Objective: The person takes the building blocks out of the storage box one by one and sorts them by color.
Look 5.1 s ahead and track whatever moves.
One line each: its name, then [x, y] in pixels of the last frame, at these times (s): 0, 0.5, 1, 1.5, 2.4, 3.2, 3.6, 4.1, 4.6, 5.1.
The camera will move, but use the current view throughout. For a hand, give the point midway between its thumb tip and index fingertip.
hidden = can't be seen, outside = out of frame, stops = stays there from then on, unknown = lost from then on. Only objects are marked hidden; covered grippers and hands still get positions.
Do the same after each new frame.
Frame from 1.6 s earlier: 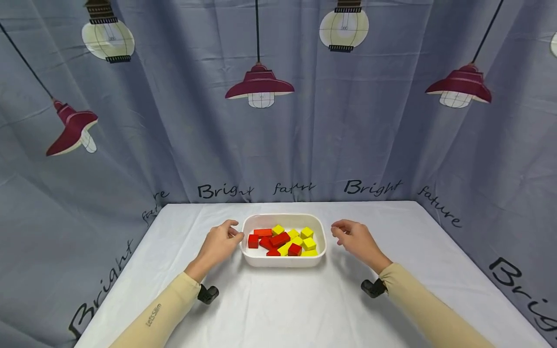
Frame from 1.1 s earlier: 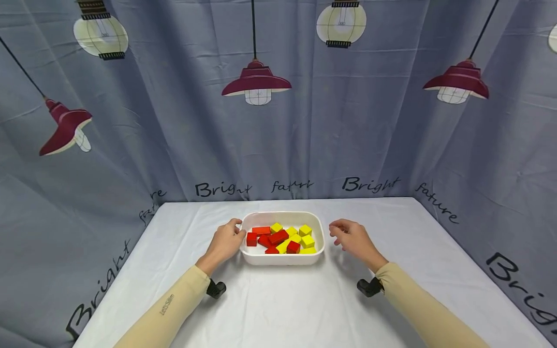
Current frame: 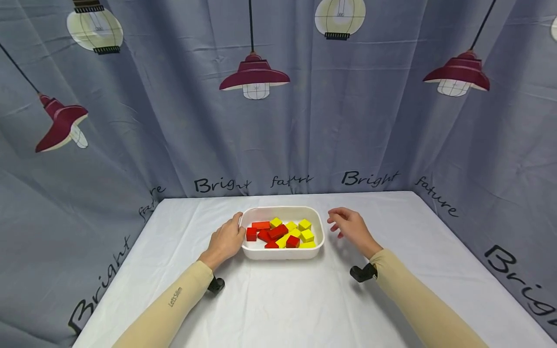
right hand: [337, 213] [331, 207] [321, 204] [310, 208] [307, 221] [312, 222] [311, 223] [309, 212] [308, 219] [307, 221]

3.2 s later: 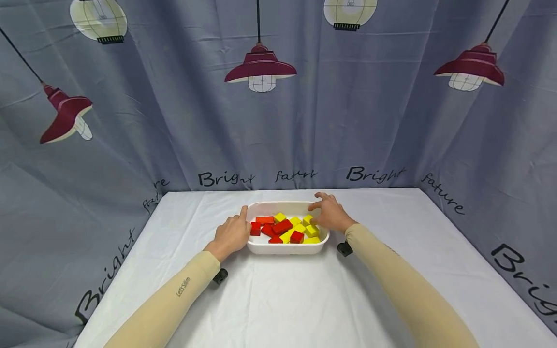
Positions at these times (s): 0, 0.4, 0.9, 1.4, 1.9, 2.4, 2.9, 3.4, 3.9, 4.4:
yellow cube block: [308, 220] [308, 220] [308, 220] [308, 220] [307, 220] [308, 219] [306, 217] [305, 213] [307, 208] [313, 205]
right hand: [317, 218] [315, 219] [314, 208] [313, 215] [312, 217] [312, 218] [312, 215] [311, 210] [315, 204] [320, 200]

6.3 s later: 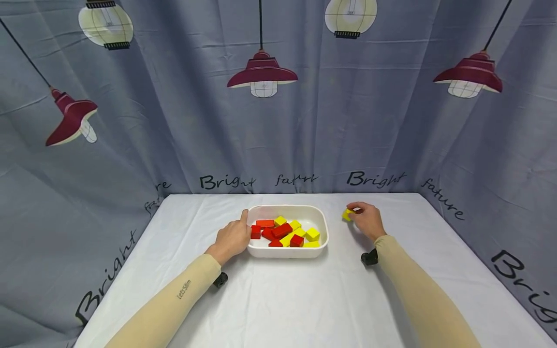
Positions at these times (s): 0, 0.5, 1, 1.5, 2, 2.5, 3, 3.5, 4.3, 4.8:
right hand: [355, 210] [352, 211] [349, 209] [353, 208] [351, 209] [349, 208] [346, 205] [338, 203] [326, 205] [318, 210]

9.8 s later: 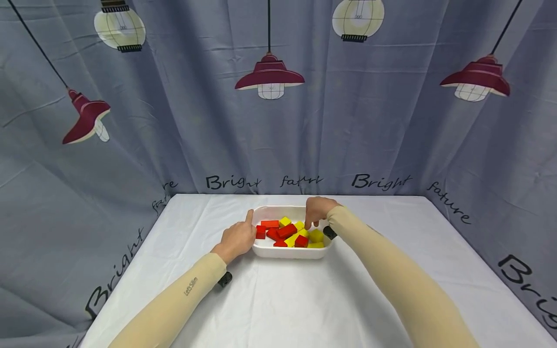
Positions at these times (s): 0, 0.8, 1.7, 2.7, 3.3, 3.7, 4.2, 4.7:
yellow cube block: [317, 235] [316, 236] [315, 235] [316, 222] [326, 211] [340, 206] [353, 209] [359, 215]
right hand: [314, 227] [319, 233] [318, 232] [317, 218] [329, 207] [344, 203] [358, 204] [365, 210]

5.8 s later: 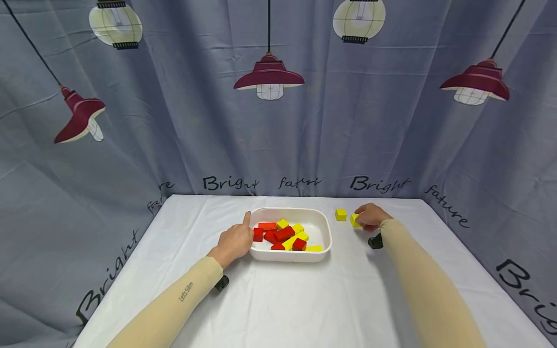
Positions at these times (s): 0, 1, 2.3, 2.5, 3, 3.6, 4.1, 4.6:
right hand: [366, 219] [360, 214] [352, 215] [352, 215] [354, 212] [355, 208] [342, 207] [326, 209]

